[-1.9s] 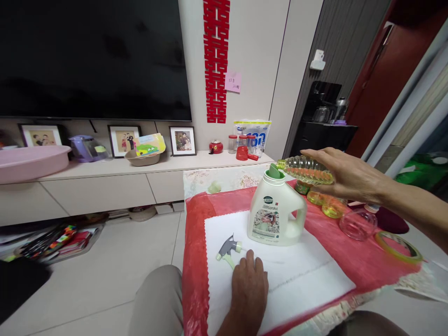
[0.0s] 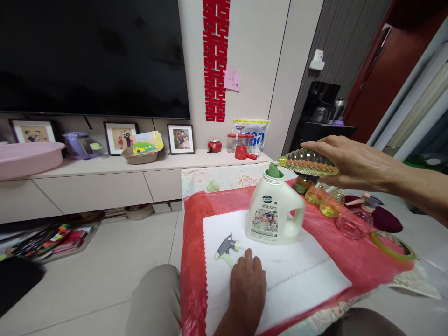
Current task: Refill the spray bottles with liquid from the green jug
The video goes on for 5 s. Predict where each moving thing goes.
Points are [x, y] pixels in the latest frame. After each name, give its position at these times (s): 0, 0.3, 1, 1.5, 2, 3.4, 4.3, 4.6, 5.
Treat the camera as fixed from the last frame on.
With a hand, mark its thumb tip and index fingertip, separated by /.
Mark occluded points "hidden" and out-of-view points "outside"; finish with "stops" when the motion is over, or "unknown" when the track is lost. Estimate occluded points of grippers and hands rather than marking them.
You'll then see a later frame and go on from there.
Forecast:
ribbed yellow-green bottle: [310, 163] [311, 161] [312, 159] [311, 158] [309, 157] [298, 156] [320, 244] [315, 265] [317, 268]
left hand: [257, 270]/[256, 262] [257, 270]/[256, 262] [258, 269]/[256, 264] [258, 270]/[256, 264] [260, 271]/[257, 264] [259, 271]/[257, 264] [228, 250]/[230, 242] [233, 252]/[229, 237] [231, 246]/[226, 240]
right hand: [317, 176]/[301, 145] [319, 174]/[301, 144] [326, 169]/[303, 142] [325, 167]/[302, 142] [322, 164]/[299, 141] [316, 152]/[288, 145] [322, 257]/[314, 220] [316, 280]/[310, 242] [324, 283]/[316, 248]

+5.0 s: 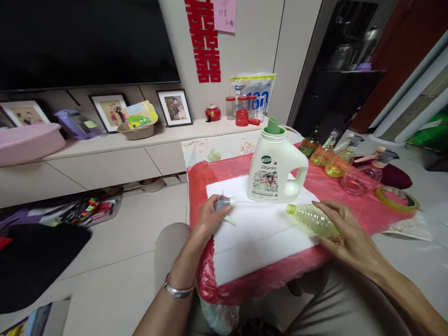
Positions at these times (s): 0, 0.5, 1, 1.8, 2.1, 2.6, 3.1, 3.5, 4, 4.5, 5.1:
ribbed yellow-green bottle: [314, 220] [302, 218] [287, 224] [290, 231] [285, 225] [281, 225] [281, 226] [278, 222] [204, 172] [226, 166] [226, 165]
gray and green spray head: [223, 203] [222, 210] [241, 218] [242, 224] [240, 224] [236, 223] [235, 223] [231, 222] [172, 189] [224, 146] [221, 144]
left hand: [232, 205]/[227, 201] [232, 213]/[227, 206] [249, 225]/[248, 213] [261, 232]/[255, 221] [259, 228]/[250, 221] [255, 230]/[246, 221] [256, 229]/[246, 221] [255, 228]/[244, 221] [187, 184]/[181, 183] [222, 154]/[223, 150] [220, 130]/[216, 141]
right hand: [318, 231]/[315, 204] [312, 230]/[301, 203] [294, 238]/[285, 209] [294, 245]/[290, 208] [299, 239]/[297, 196] [297, 244]/[295, 199] [303, 233]/[292, 203] [299, 229]/[292, 201] [324, 213]/[322, 198] [329, 182]/[332, 177] [335, 190]/[334, 182]

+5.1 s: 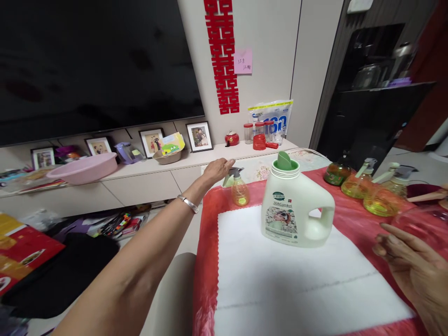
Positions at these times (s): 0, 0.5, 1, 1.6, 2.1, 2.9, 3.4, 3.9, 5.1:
clear pink bottle: [424, 229] [424, 229] [427, 222] [337, 303] [341, 298] [347, 292] [380, 189] [327, 159] [321, 149]
gray and pink spray head: [439, 195] [439, 195] outside [364, 254] [357, 322] [186, 211] [235, 229] [232, 229] [230, 228]
left hand: [234, 160]/[230, 170] [246, 237]/[241, 228] [261, 262]/[253, 250] [294, 273]/[299, 256] [340, 317]/[329, 270] [200, 217]/[199, 210] [251, 233]/[246, 224] [249, 234]/[248, 225] [247, 233]/[248, 225]
right hand: [386, 242]/[383, 228] outside [399, 220]/outside outside/[311, 248] unknown

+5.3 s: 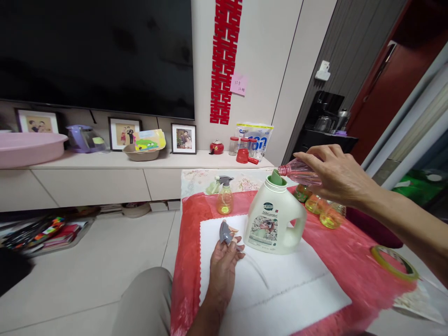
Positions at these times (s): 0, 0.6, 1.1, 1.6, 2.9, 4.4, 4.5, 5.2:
clear pink bottle: [302, 172] [302, 170] [303, 168] [304, 166] [305, 164] [298, 162] stops
right hand: [308, 179]/[296, 155] [309, 177]/[294, 155] [308, 175]/[295, 152] [311, 171]/[297, 151] [317, 167]/[298, 151] [313, 160]/[291, 153] [312, 160]/[290, 153] [308, 162]/[287, 156]

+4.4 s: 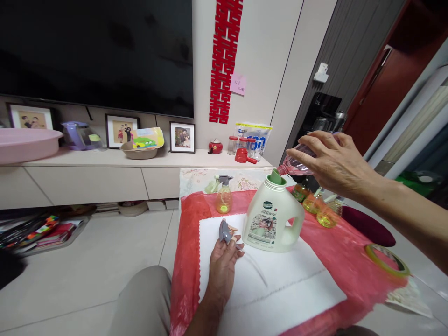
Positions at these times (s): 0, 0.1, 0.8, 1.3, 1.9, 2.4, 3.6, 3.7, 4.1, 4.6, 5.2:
clear pink bottle: [298, 161] [298, 161] [296, 161] [306, 176] [307, 277] [288, 270] [271, 267] [270, 266] [269, 265] stops
gray and pink spray head: [226, 232] [226, 232] [225, 232] [222, 231] [213, 231] [227, 232] [234, 236] [234, 235] [232, 234] [226, 234] [227, 235]
left hand: [236, 239]/[233, 231] [236, 239]/[233, 231] [235, 239]/[233, 231] [231, 237]/[230, 232] [220, 234]/[220, 228] [236, 243]/[233, 232] [242, 247]/[245, 238] [242, 248]/[246, 239] [241, 246]/[245, 238] [235, 242]/[238, 235] [237, 242]/[239, 236]
right hand: [312, 160]/[290, 153] [311, 160]/[289, 153] [307, 162]/[286, 155] [306, 185]/[303, 159] [308, 294]/[302, 253] [286, 284]/[286, 247] [266, 282]/[270, 245] [265, 279]/[269, 244] [270, 265]/[276, 242] [269, 279]/[281, 236] [274, 281]/[285, 237]

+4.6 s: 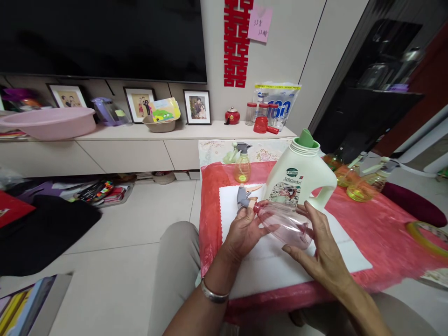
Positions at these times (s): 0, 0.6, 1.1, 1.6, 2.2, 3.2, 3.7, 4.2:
clear pink bottle: [286, 226] [288, 227] [289, 232] [289, 231] [275, 218] hidden hidden [272, 156]
gray and pink spray head: [244, 199] [246, 200] [249, 202] [247, 201] [239, 176] hidden hidden [265, 143]
left hand: [254, 206]/[257, 201] [256, 207]/[258, 202] [261, 212]/[260, 203] [258, 212]/[256, 201] [252, 188]/[246, 181] unknown
right hand: [288, 241]/[306, 204] [294, 244]/[310, 206] [313, 230]/[306, 213] [306, 240]/[298, 217] [346, 242]/[314, 225] [375, 230]/[345, 214] [369, 229]/[338, 214] [372, 229]/[339, 215]

